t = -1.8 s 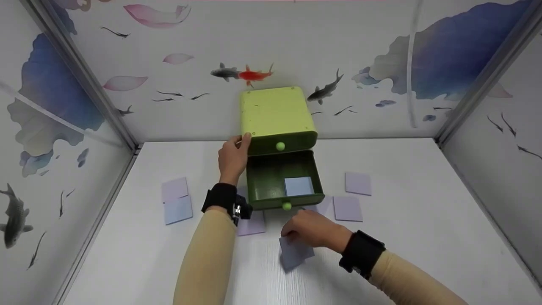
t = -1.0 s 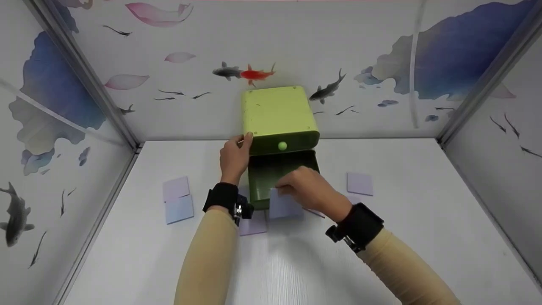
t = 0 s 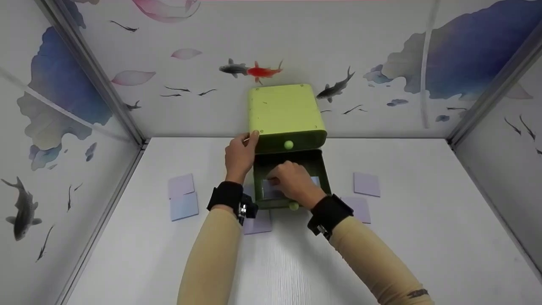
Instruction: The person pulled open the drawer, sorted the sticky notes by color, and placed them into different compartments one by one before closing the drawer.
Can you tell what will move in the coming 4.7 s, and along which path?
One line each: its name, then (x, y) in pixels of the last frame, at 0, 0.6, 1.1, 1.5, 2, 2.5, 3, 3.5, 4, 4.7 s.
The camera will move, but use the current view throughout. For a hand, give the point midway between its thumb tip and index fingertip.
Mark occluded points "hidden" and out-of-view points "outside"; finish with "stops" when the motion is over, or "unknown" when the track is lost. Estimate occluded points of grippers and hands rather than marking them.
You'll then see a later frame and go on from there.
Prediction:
left hand: (259, 134) (259, 134) (259, 134) (259, 134) (259, 134) (258, 133) (249, 152) (252, 184) (257, 196) (255, 198)
right hand: (274, 183) (278, 185) (280, 186) (279, 186) (286, 179) (315, 163) (332, 150) (324, 137) stops

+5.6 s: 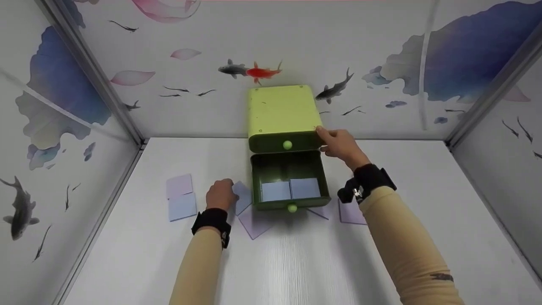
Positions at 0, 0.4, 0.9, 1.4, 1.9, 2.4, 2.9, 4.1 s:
blue sticky note pad: (241, 197) (241, 196) (238, 197) (232, 195) (227, 186) (233, 178) (260, 171) (277, 189)
left hand: (240, 192) (239, 187) (238, 186) (234, 182) (226, 175) (234, 164) (260, 159) (279, 179)

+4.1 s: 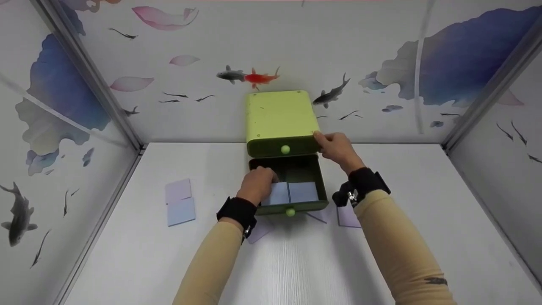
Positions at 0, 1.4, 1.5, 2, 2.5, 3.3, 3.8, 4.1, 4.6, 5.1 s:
blue sticky note pad: (180, 212) (180, 212) (180, 212) (180, 212) (180, 212) (180, 212) (184, 211) (187, 211) (190, 214) (193, 219)
left hand: (277, 183) (276, 184) (277, 183) (272, 178) (255, 175) (201, 199) (187, 209) (190, 212) (194, 211) (196, 216)

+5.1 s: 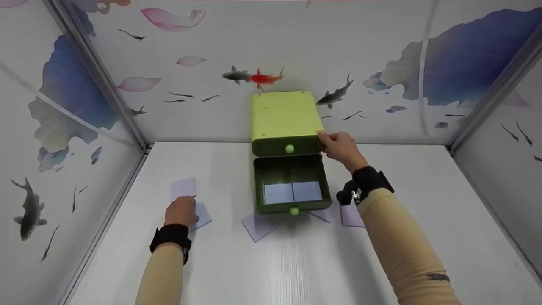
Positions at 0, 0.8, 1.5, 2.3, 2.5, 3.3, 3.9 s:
blue sticky note pad: (198, 216) (201, 218) (204, 218) (209, 209) (213, 205) (230, 192) (259, 179)
left hand: (201, 214) (204, 213) (206, 204) (214, 194) (218, 189) (236, 177) (263, 165)

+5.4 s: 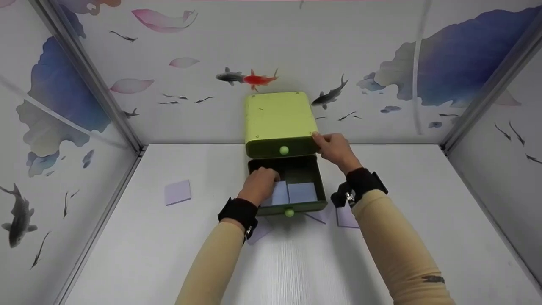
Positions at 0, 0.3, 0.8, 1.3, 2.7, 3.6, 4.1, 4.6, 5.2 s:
green drawer with round knob: (286, 187) (286, 187) (286, 187) (286, 187) (286, 187) (287, 187) (286, 184) (284, 178) (283, 171)
left hand: (280, 183) (282, 184) (282, 185) (281, 184) (296, 222) (295, 220) (294, 213) (290, 198) (288, 182)

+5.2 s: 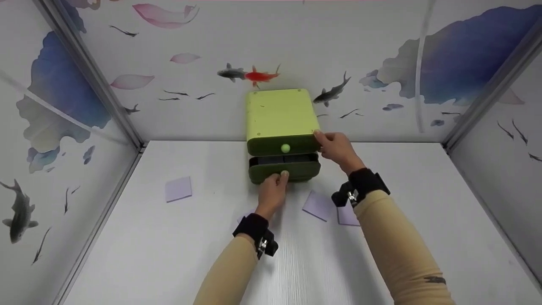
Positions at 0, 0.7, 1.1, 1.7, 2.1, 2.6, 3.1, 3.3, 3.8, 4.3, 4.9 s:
left hand: (290, 180) (289, 170) (289, 170) (288, 175) (281, 180) (286, 184) (287, 184) (286, 185) (286, 188) (285, 195) (285, 204)
right hand: (318, 137) (318, 135) (319, 135) (320, 136) (318, 143) (318, 156) stops

